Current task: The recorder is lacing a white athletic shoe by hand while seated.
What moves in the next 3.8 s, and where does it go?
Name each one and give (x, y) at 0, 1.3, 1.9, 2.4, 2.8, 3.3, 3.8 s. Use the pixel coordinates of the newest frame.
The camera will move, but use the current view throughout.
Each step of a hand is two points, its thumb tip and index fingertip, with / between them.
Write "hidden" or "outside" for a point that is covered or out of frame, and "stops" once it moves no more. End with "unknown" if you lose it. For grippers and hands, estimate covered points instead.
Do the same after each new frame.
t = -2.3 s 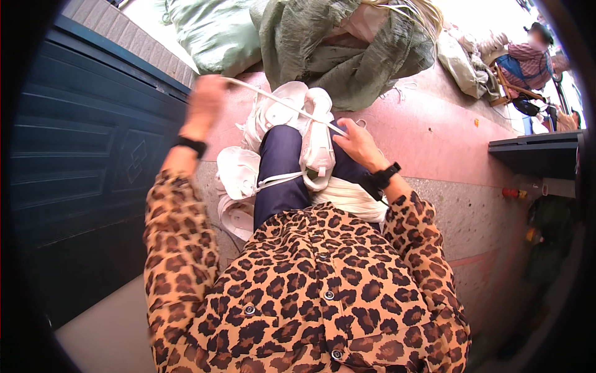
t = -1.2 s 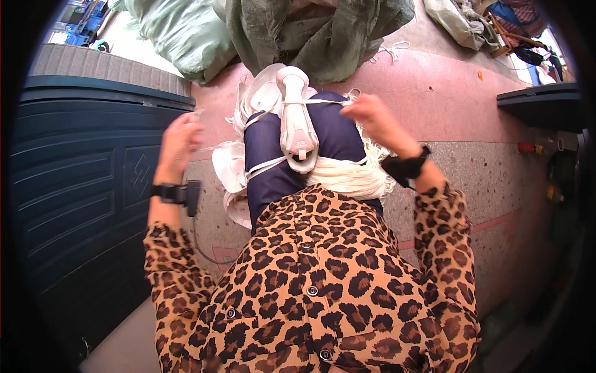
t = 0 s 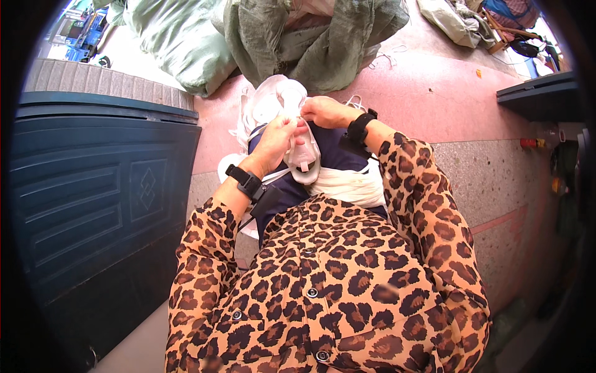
white shoelace: (298, 116) (310, 114) (304, 124) (383, 130) (387, 140) (291, 117) (306, 122)
left hand: (296, 119)/(302, 120) (303, 127)/(302, 124) (302, 133)/(300, 136) (282, 99)/(275, 96) (289, 95)/(280, 93) (275, 135)/(278, 135) (308, 116)/(306, 109)
right hand: (307, 120)/(305, 118) (313, 123)/(312, 120) (309, 145)/(305, 137) (571, 175)/(568, 169) (552, 204)/(551, 195) (314, 117)/(318, 113) (308, 133)/(320, 139)

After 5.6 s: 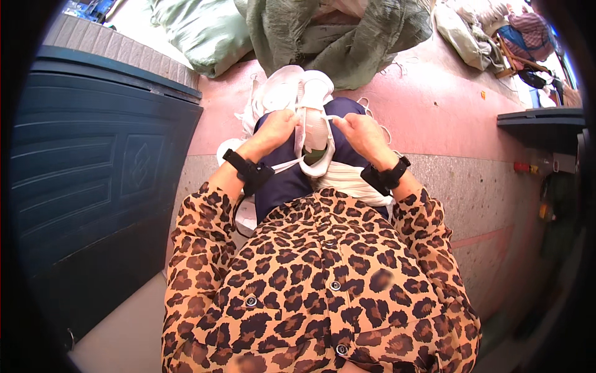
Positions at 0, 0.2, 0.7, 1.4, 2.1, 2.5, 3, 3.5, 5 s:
white shoelace: (328, 117) (329, 116) (317, 110) (313, 112) (304, 109) (356, 127) (324, 102) (323, 111) (331, 118)
left hand: (301, 119)/(300, 124) (298, 112)/(295, 114) (304, 109)/(301, 109) (312, 124)/(303, 111) (299, 117)/(298, 105) (342, 137)/(353, 123) (321, 110)/(322, 108) (314, 117)/(317, 111) (313, 107)/(310, 101)
right hand: (336, 122)/(346, 128) (343, 110)/(347, 120) (327, 112)/(322, 118) (317, 111)/(318, 121) (315, 122)/(321, 125) (369, 140)/(368, 141) (329, 99)/(320, 98) (331, 107)/(320, 111) (339, 149)/(336, 145)

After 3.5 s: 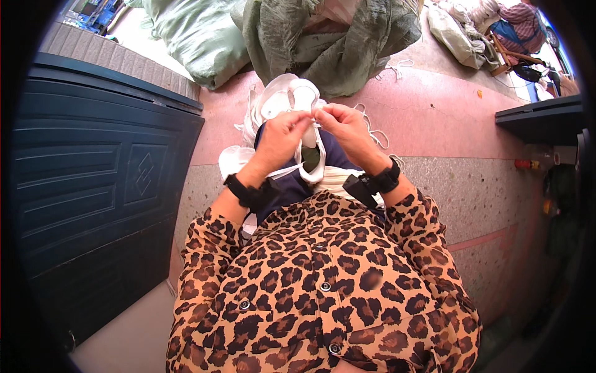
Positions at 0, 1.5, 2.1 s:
white shoelace: (313, 117) (324, 123) (314, 123)
left hand: (305, 122)/(308, 116) (306, 114)/(303, 109) (283, 119)/(287, 110)
right hand: (319, 111)/(310, 117) (330, 152)/(327, 148) (315, 144)/(315, 143)

